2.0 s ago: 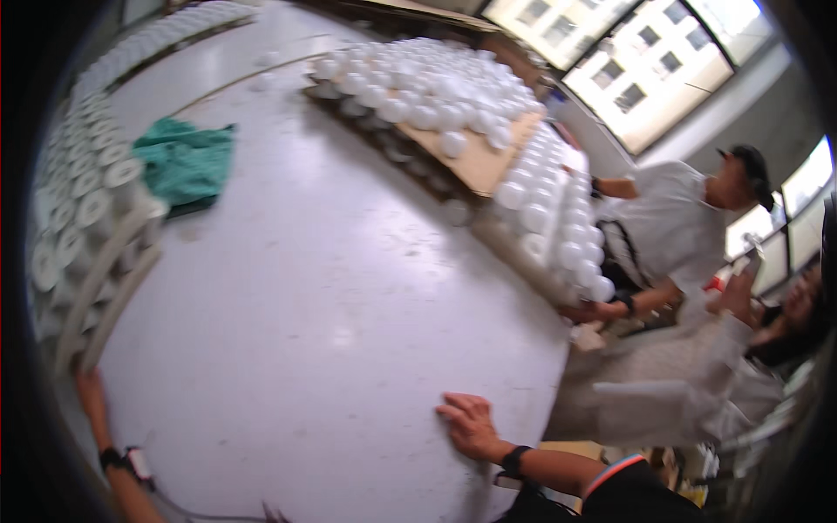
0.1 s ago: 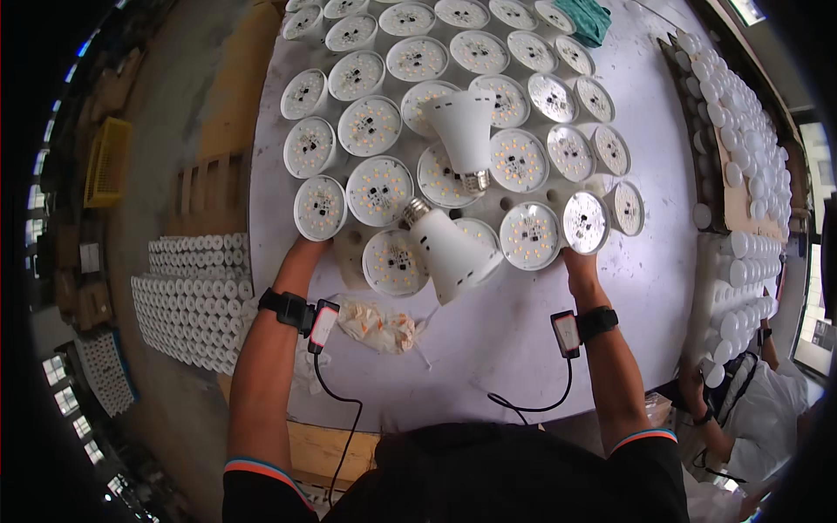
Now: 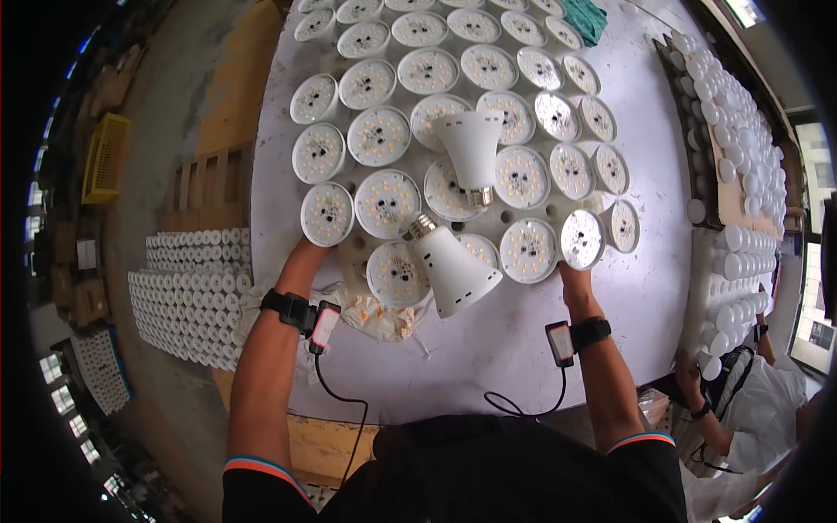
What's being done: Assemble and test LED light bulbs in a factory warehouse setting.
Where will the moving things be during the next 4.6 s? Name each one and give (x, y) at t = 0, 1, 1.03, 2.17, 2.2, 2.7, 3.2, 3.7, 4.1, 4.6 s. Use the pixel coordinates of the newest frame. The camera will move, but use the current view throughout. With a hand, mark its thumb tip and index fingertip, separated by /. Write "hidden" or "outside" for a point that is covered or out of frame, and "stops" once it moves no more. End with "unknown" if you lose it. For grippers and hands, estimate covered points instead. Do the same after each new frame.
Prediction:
foam tray of LED bulb bodies: (455, 144) (451, 122) stops
white glue piping bag: (379, 318) (351, 303) (355, 308) (582, 396) (587, 392) (677, 360) (687, 386) (671, 390) (677, 394) (655, 431)
white LED bulb body: (471, 149) (471, 149) (471, 149) (471, 149) (471, 149) (471, 149) (471, 149) (471, 149) (414, 188) (574, 452)
left hand: (337, 208)/(333, 186) (330, 343)/(339, 335) (333, 338)/(344, 331) (551, 449)/(568, 416) (559, 449)/(574, 418) outside outside (449, 257)/(404, 199) (433, 191)/(398, 143) (546, 490)/(559, 411)
right hand: (556, 243)/(559, 232) (375, 346)/(380, 307) (378, 345)/(382, 310) (565, 421)/(569, 394) (571, 416)/(576, 391) (673, 372)/(676, 346) (681, 388)/(691, 374) (666, 391)/(675, 380) (675, 395)/(682, 384) (646, 433)/(661, 421)

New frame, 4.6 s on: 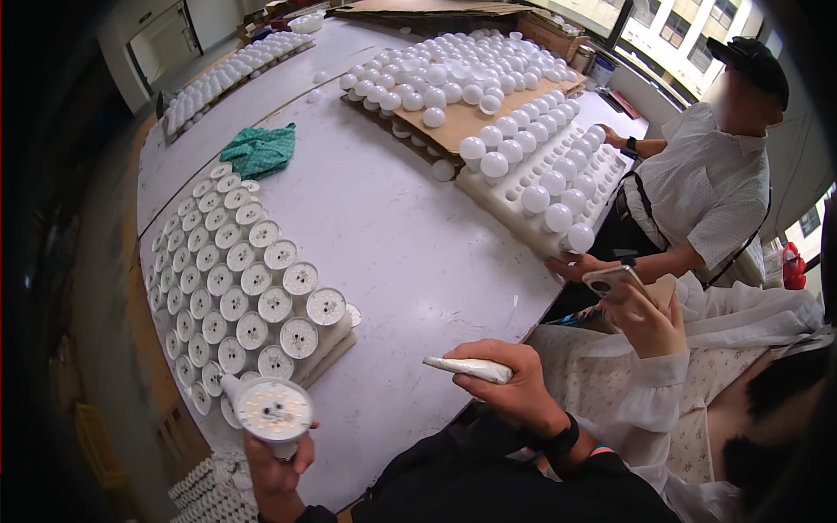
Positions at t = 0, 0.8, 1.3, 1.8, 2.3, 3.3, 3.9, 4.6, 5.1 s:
white glue piping bag: (481, 370) (395, 472) (395, 476) (409, 478) (425, 473) (425, 481) (501, 431) (658, 398) (643, 405)
white LED bulb body: (276, 414) (357, 492) (359, 497) (365, 502) (369, 500) (377, 491) (361, 465) hidden hidden
left hand: (243, 441)/(281, 397) (320, 467)/(372, 466) (319, 471)/(372, 473) (325, 486)/(365, 466) (349, 510)/(347, 464) (375, 513)/(361, 522) (327, 461)/(319, 421) (425, 261)/(420, 260) (440, 335)/(439, 335)
right hand: (456, 381)/(448, 354) (389, 476)/(364, 458) (390, 479)/(361, 466) (405, 480)/(380, 467) (408, 479)/(400, 467) (407, 486)/(419, 477) (487, 435)/(475, 426) (649, 398)/(650, 381) (636, 410)/(630, 393)

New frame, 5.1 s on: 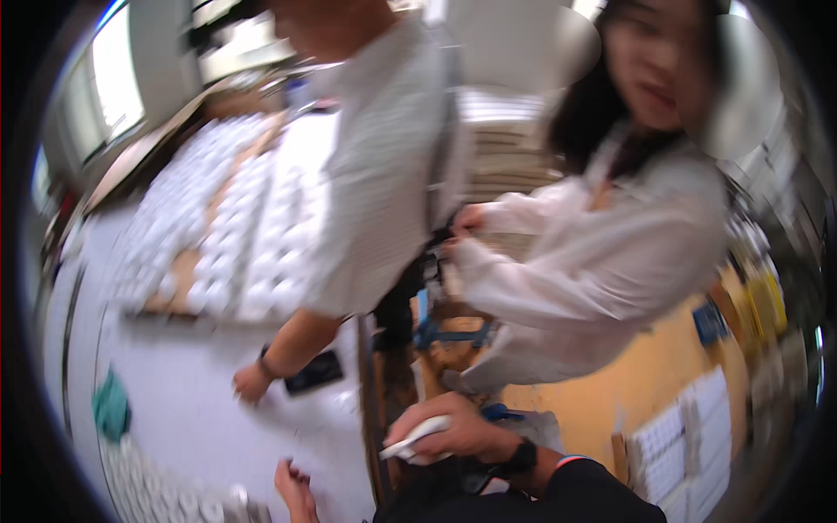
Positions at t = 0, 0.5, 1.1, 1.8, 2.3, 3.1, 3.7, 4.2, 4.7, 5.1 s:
white glue piping bag: (422, 434) (366, 484) (411, 501) (371, 493) outside outside outside outside (334, 491) (342, 428)
white LED bulb body: outside outside hidden hidden outside outside outside outside (268, 474) (250, 383)
left hand: (282, 456)/(288, 453) outside outside outside outside outside outside outside (264, 481)/(274, 473) (259, 407)/(248, 400)
right hand: (412, 449)/(393, 436) (390, 449)/(372, 439) (391, 504)/(367, 489) (354, 514)/(329, 492) outside outside outside outside (321, 505)/(309, 490) (329, 441)/(314, 424)

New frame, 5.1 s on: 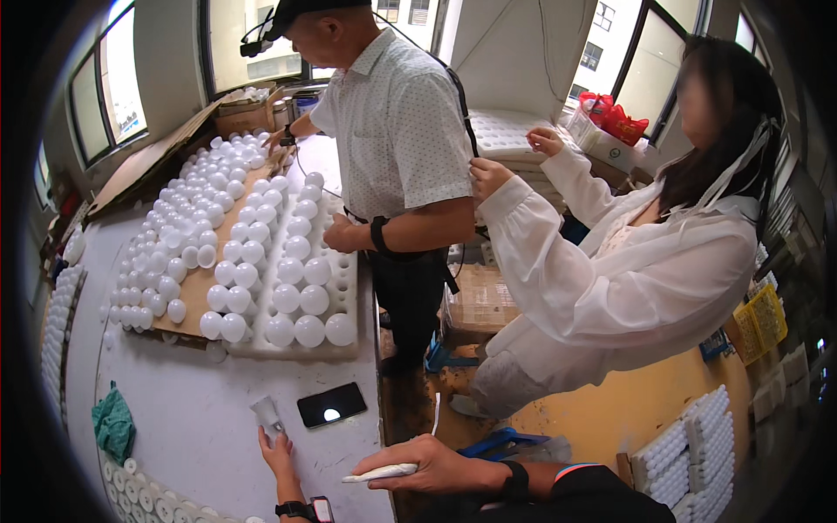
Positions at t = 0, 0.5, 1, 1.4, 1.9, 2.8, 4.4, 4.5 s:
white glue piping bag: (390, 472) (405, 411) (417, 483) outside outside outside outside outside
white LED bulb body: (267, 414) (275, 388) (275, 388) (275, 388) (275, 388) (275, 388) hidden hidden
left hand: (276, 437)/(263, 429) outside outside outside unknown
right hand: (377, 486)/(359, 469) (463, 376)/(424, 375) (445, 430)/(415, 418) outside outside outside outside outside

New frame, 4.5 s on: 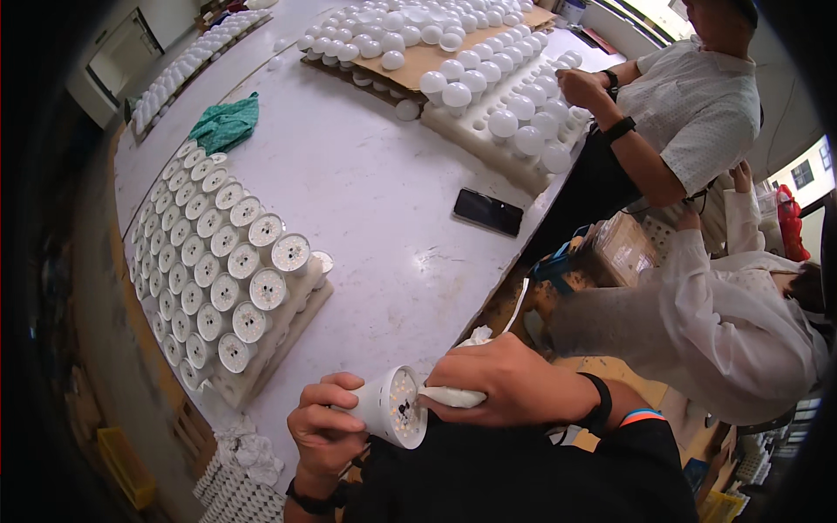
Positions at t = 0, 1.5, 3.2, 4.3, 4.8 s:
white glue piping bag: (458, 390) (516, 301) (517, 313) (406, 369) (399, 375)
white LED bulb body: (391, 407) hidden (610, 66) stops
white LED bulb body: (233, 353) hidden hidden (355, 407) (328, 410)
left hand: (373, 432)/(359, 433) (250, 373)/(246, 371) (273, 361)/(304, 352) (326, 380)/(368, 389) (318, 377)/(371, 389)
right hand: (432, 401)/(440, 388) (491, 311)/(479, 287) (496, 324)/(485, 296) (393, 384)/(371, 349) (397, 391)/(360, 361)

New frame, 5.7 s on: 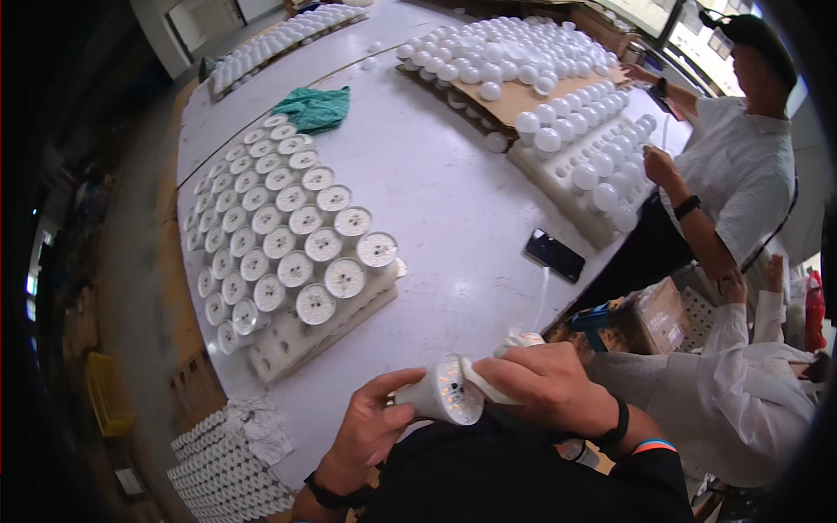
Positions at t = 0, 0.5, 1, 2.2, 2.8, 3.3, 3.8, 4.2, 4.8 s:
white glue piping bag: (497, 379) (503, 387) (542, 361) (532, 326) (487, 388) (486, 402) (483, 404) (487, 399) (496, 413)
white LED bulb body: (445, 391) (445, 397) (431, 314) hidden (690, 152) stops
white LED bulb body: (315, 303) (315, 303) (315, 303) (314, 304) (364, 380) (431, 428) (438, 431) (445, 419) (451, 418)
left hand: (403, 411)/(417, 373) (417, 424)/(405, 413) (398, 354)/(394, 316) (332, 332)/(319, 327) (335, 379)/(384, 378) (383, 394)/(431, 406) (385, 401)/(430, 405) (402, 435)/(403, 386) (413, 432)/(396, 419)
right hand: (496, 388)/(488, 370) (486, 401)/(489, 385) (523, 366)/(519, 351) (517, 338)/(511, 314) (474, 400)/(462, 368) (473, 415)/(458, 388) (484, 415)/(459, 386) (479, 409)/(476, 391) (472, 421)/(481, 407)

